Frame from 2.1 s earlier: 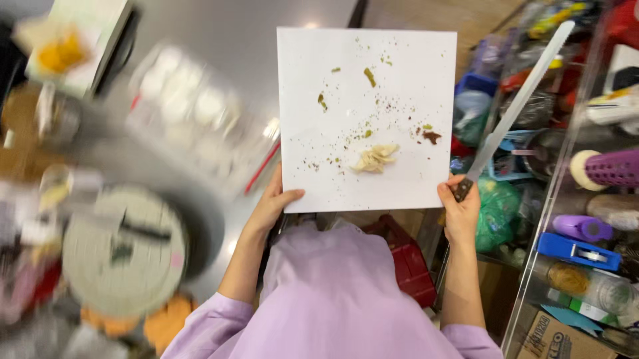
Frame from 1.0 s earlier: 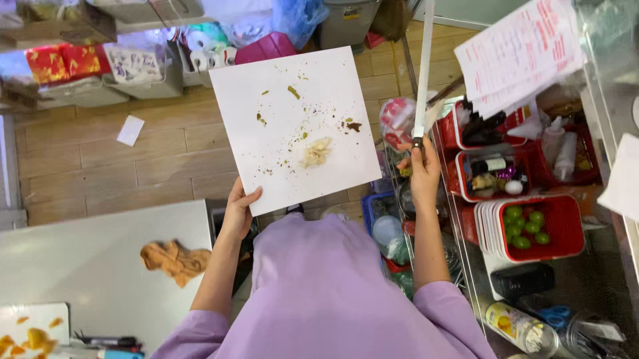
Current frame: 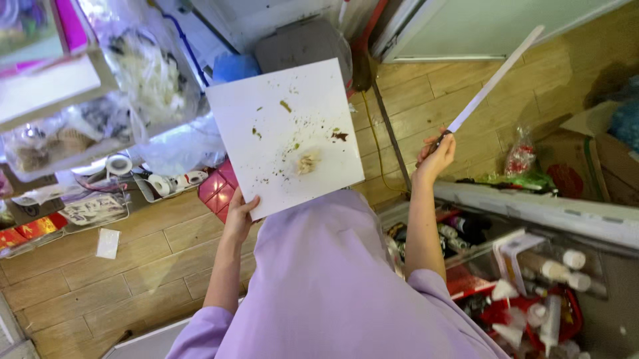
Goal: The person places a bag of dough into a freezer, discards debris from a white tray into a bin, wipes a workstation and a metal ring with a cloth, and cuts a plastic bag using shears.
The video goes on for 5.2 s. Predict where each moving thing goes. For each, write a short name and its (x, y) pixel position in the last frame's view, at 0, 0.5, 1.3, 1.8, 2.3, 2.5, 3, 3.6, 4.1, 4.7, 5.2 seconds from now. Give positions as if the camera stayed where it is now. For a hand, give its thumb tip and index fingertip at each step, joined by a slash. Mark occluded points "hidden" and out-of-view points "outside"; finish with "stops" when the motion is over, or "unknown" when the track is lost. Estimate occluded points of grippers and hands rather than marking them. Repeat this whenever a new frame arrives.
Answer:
white square board: (286, 138) (285, 101) (287, 66) (270, 69) (291, 77) (282, 81) (286, 73) (320, 86) (291, 69) (305, 77) (295, 164)
long serrated knife with wooden handle: (484, 92) (384, 45) (328, 89) (317, 79) (325, 58) (313, 71) (316, 85) (373, 30) (371, 72) (349, 81) (353, 108)
left hand: (259, 195)/(254, 177) (274, 157)/(267, 145) (309, 104)/(291, 97) (297, 103)/(275, 98) (306, 122)/(286, 104) (299, 121)/(283, 106) (296, 107)/(287, 100) (297, 100)/(308, 108) (302, 95)/(304, 103) (293, 99)/(300, 107) (284, 177)/(298, 176)
right hand: (451, 133)/(442, 126) (404, 74)/(398, 76) (355, 100)/(349, 96) (340, 87)/(334, 83) (343, 75)/(340, 72) (344, 85)/(340, 80) (350, 97)/(348, 92) (367, 78)/(376, 80) (381, 97)/(373, 86) (380, 85)/(368, 76) (361, 114)/(357, 95)

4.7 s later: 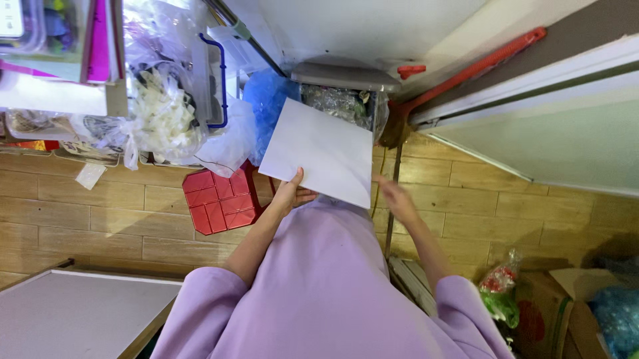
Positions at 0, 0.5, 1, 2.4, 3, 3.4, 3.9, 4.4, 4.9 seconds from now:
white square board: (319, 153) (270, 226) (203, 323) outside outside outside outside stops
long serrated knife with wooden handle: (359, 172) (353, 193) (196, 257) outside outside outside outside outside outside
left hand: (300, 167)/(305, 171) (260, 227)/(275, 229) (221, 319)/(233, 308) outside outside outside outside outside outside
right hand: (386, 190)/(378, 176) (358, 202)/(364, 182) (235, 249)/(241, 248) outside outside outside outside outside outside

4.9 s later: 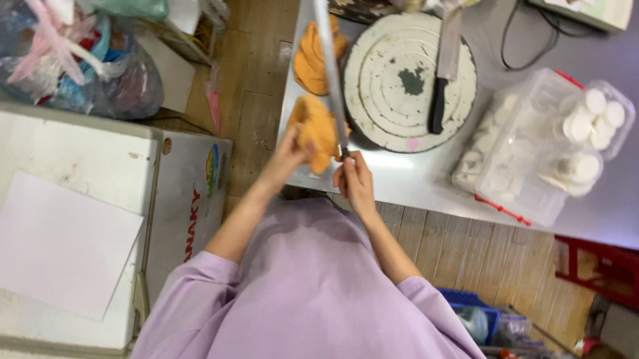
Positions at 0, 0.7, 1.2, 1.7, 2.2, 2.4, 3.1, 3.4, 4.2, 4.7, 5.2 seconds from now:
long serrated knife with wooden handle: (332, 85) (283, 114) (342, 121) (259, 75) (344, 138) (383, 118) (374, 124) (415, 122) (438, 57) (442, 81) (442, 81)
orange cloth: (316, 132) (282, 111) (232, 45) (277, 128) (201, 30) (287, 120) (292, 196) (315, 143) (299, 151) (519, 268) (524, 262)
left hand: (314, 143)/(312, 126) (281, 119)/(264, 95) (225, 58)/(223, 40) (287, 134)/(270, 104) (204, 43)/(208, 29) (278, 137)/(281, 112) (295, 187)/(314, 167) (306, 168)/(306, 133) (290, 169)/(299, 159) (514, 287)/(535, 236) (542, 230)/(541, 249)
right hand: (348, 161)/(340, 164) (313, 190)/(320, 188) (339, 202)/(333, 205) (291, 163)/(299, 163) (334, 209)/(328, 210) (313, 169)/(312, 156) (319, 157)/(315, 159) (375, 127)/(368, 124) (422, 73)/(441, 62) (534, 271)/(531, 229) (538, 252)/(549, 243)

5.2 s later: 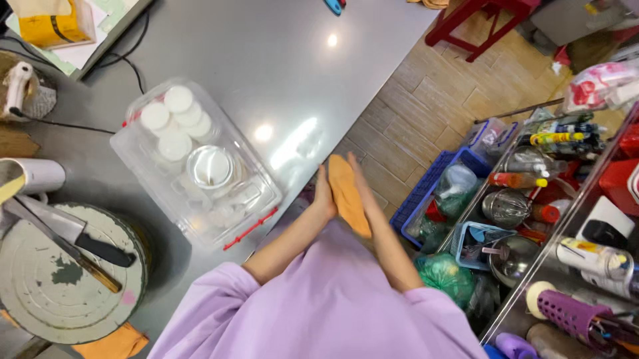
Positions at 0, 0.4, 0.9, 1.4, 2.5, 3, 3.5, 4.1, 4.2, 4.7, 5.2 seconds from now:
orange cloth: (347, 194) (350, 118) (335, 164) (202, 321) (111, 272) (111, 272) (111, 272) (111, 272) (111, 272) (111, 272) hidden
brownish-orange rag: (431, 3) (431, 3) outside (337, 140) outside outside outside outside outside outside outside
left hand: (321, 165)/(347, 166) (338, 97)/(346, 92) (315, 143)/(328, 142) (179, 328)/(172, 332) outside outside outside outside outside outside outside
right hand: (347, 172)/(348, 152) (356, 94)/(370, 67) outside (333, 174)/(326, 159) outside outside outside outside outside outside outside

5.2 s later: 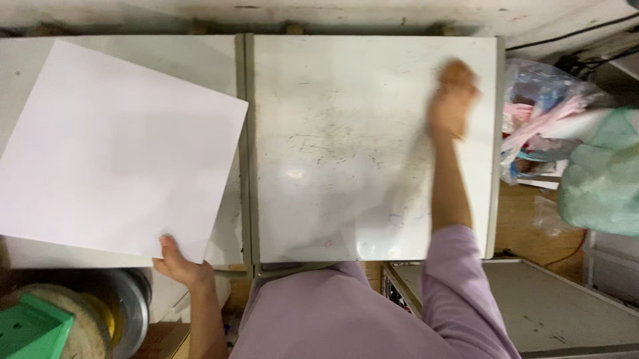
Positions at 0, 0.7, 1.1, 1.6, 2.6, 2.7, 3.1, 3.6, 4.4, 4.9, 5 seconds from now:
white square board: (118, 152) (116, 166) (143, 166) (336, 130) (407, 103) stops
brownish-orange rag: (455, 85) (276, 87) (455, 42) (487, 223) (226, 85) (238, 37) (212, 242) (159, 165) (143, 223) (46, 112) (74, 179)
metal ring mold: (40, 174) (40, 174) (40, 174) (40, 174) (40, 174) (40, 174) (39, 170) (80, 275) (45, 285) (41, 303) (41, 311)
left hand: (163, 239)/(158, 237) (185, 251)/(185, 247) (206, 248)/(208, 245) (317, 197)/(319, 197) (137, 289)/(146, 282) (128, 267)/(131, 262) (65, 179)/(52, 177) (89, 290)/(86, 291) (51, 312)/(45, 310) (47, 333)/(39, 331) (44, 335)/(38, 332)
right hand: (444, 92)/(453, 68) (269, 95)/(266, 84) (437, 50)/(444, 28) (480, 230)/(482, 218) (234, 108)/(220, 84) (233, 55)/(224, 35) (191, 212)/(174, 207) (155, 143)/(143, 129) (109, 201)/(97, 194) (49, 120)/(35, 110) (71, 183)/(52, 183)

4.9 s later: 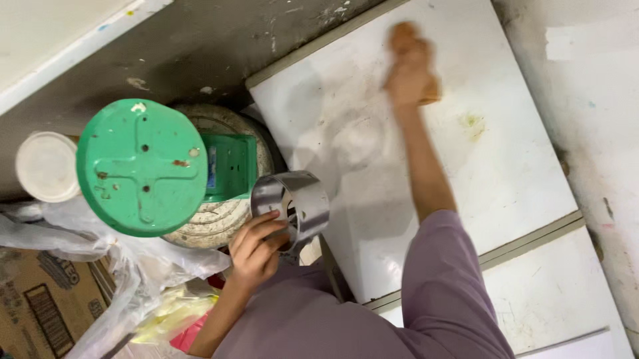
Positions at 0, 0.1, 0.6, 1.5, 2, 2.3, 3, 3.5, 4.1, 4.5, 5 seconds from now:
brownish-orange rag: (411, 58) (352, 105) (501, 88) (302, 136) (409, 267) (551, 202) (399, 41) (464, 115) (417, 158) (519, 148) (315, 105)
metal ring mold: (291, 206) (288, 216) (287, 215) (295, 292) (351, 347) (359, 320) (320, 201) (320, 208) (348, 233) (328, 238) (285, 228)
left hand: (275, 238)/(280, 236) (277, 242)/(282, 240) (275, 242)/(280, 240) (284, 324)/(287, 323) outside (345, 349)/(352, 349) (305, 223)/(310, 219) (315, 232)/(311, 231) (343, 266)/(335, 263) (320, 272)/(317, 268) (279, 257)/(276, 259)
right hand: (404, 63)/(409, 47) (347, 104)/(339, 87) (488, 91)/(498, 76) (284, 146)/(272, 141) (405, 268)/(399, 255) (538, 201)/(540, 184) (386, 33)/(387, 24) (449, 105)/(444, 108) (420, 162)/(418, 151) (491, 136)/(502, 124) (306, 120)/(296, 104)

